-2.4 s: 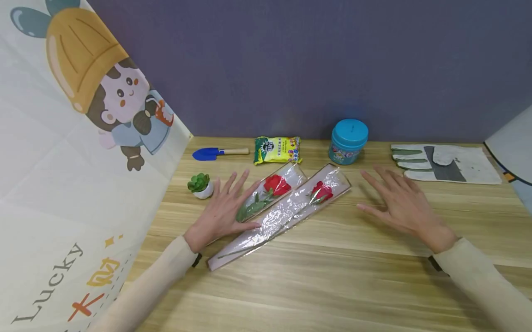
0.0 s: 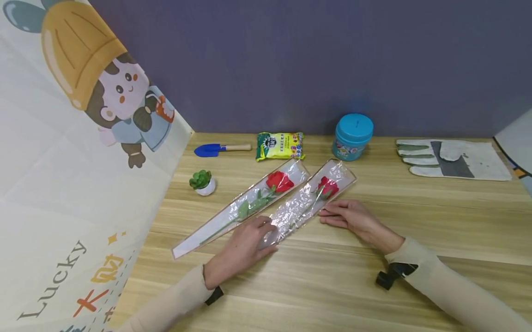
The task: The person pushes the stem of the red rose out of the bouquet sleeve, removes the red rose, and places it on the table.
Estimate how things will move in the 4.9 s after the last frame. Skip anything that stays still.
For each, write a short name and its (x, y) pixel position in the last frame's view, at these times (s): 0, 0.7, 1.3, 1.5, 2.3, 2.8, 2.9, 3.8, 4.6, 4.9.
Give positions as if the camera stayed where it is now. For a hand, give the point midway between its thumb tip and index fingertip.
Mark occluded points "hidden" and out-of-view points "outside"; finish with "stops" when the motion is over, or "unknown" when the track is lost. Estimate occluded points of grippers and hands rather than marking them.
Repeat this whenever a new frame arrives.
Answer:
red rose with bare stem: (293, 217) (300, 220) (308, 221) (312, 219) (320, 214) (330, 204) (330, 204) (331, 203) (334, 202) (335, 200)
clear pinkish bouquet sleeve: (293, 211) (299, 215) (305, 215) (308, 215) (316, 210) (324, 202) stops
left hand: (280, 241) (283, 235) (287, 236) (292, 235) (305, 232) (308, 241) stops
right hand: (327, 210) (332, 211) (333, 212) (335, 210) (334, 191) (343, 181) (343, 180) (343, 177) (340, 182) (340, 184)

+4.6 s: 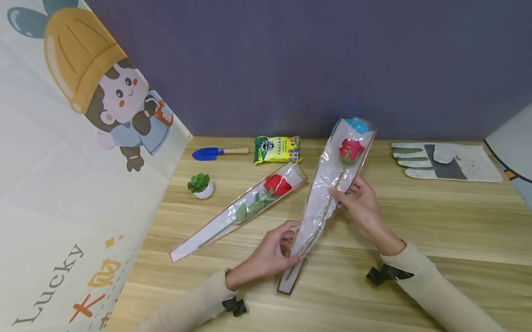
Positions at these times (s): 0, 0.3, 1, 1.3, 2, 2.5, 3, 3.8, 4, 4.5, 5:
red rose with bare stem: (331, 203) (332, 201) (331, 195) (330, 195) (330, 194) (330, 193) (326, 192) (340, 181) (340, 182) (338, 184) (340, 191)
left hand: (307, 245) (309, 243) (312, 239) (313, 237) (315, 236) (317, 240) (314, 245) (312, 246) (313, 239) stops
right hand: (337, 184) (336, 185) (333, 192) (332, 194) (332, 195) (331, 192) (328, 191) (341, 179) (341, 180) (339, 182) (350, 174)

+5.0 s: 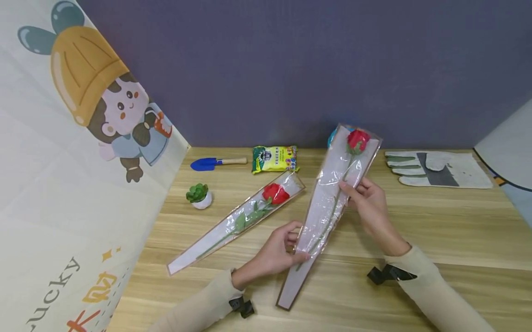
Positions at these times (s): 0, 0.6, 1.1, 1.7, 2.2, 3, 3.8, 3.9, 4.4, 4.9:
red rose with bare stem: (337, 198) (338, 197) (339, 190) (334, 186) (327, 179) (339, 174) (352, 170) (351, 171) (350, 171) (347, 176)
clear pinkish bouquet sleeve: (326, 210) (325, 208) (322, 209) (318, 211) (310, 215) (318, 213) (327, 211) (326, 212) (324, 213) (321, 215)
left hand: (312, 246) (310, 244) (309, 241) (310, 239) (307, 236) (313, 241) (313, 229) (313, 225) stops
right hand: (346, 181) (344, 184) (339, 190) (331, 196) (321, 205) (330, 198) (343, 189) stops

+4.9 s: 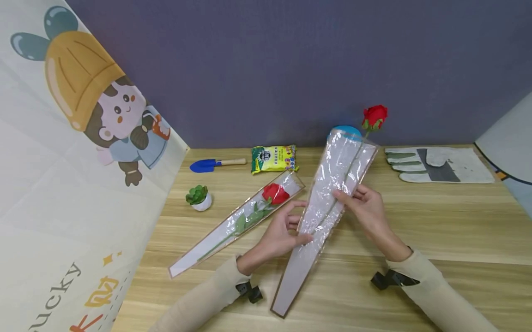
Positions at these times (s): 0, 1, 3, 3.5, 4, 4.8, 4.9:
red rose with bare stem: (347, 175) (342, 185) hidden (461, 186) (420, 236) (412, 251) (412, 251)
clear pinkish bouquet sleeve: (321, 215) (318, 220) (318, 238) (320, 241) stops
left hand: (314, 223) (308, 233) (310, 247) (314, 244) (312, 240) stops
right hand: (340, 190) (378, 160) unknown

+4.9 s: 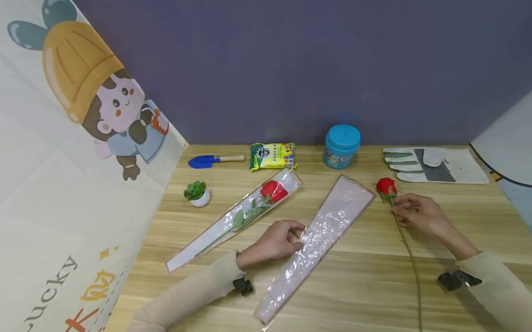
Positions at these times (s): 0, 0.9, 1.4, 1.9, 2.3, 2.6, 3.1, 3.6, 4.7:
red rose with green leaves: (245, 216) (245, 216) (245, 216) (245, 216) (245, 216) (248, 214) (249, 216) (258, 211) (289, 207)
clear whitish bouquet sleeve: (237, 217) (237, 217) (237, 217) (237, 217) (237, 217) (241, 215) (242, 216) (254, 212) (284, 210)
left hand: (307, 239) (287, 226) (258, 205) (245, 204) (242, 209) (242, 210) (246, 214) (256, 212) (283, 202)
right hand: (398, 206) (388, 199) (327, 207) (287, 213) (278, 212) (275, 213) (275, 212) (280, 203) (300, 188)

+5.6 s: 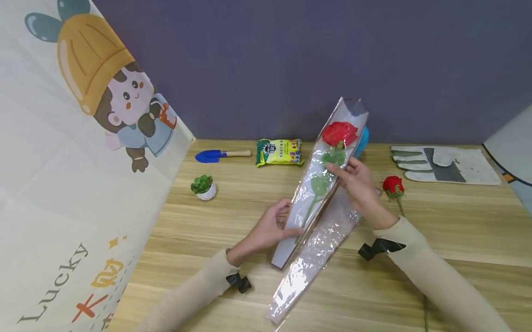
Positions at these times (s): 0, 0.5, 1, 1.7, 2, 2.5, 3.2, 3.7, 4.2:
red rose with green leaves: (322, 180) (330, 168) (331, 170) (332, 169) (331, 168) (327, 163) (327, 163) (346, 149) (343, 152)
clear whitish bouquet sleeve: (318, 182) (327, 168) (328, 171) (327, 174) (324, 176) (319, 179) (319, 180) (333, 175) (331, 173)
left hand: (305, 219) (308, 222) (310, 223) (311, 222) (312, 221) (311, 219) (311, 219) (316, 228) (316, 206)
right hand: (334, 160) (344, 146) (344, 148) (341, 154) (338, 158) (331, 165) (330, 168) (345, 155) (342, 156)

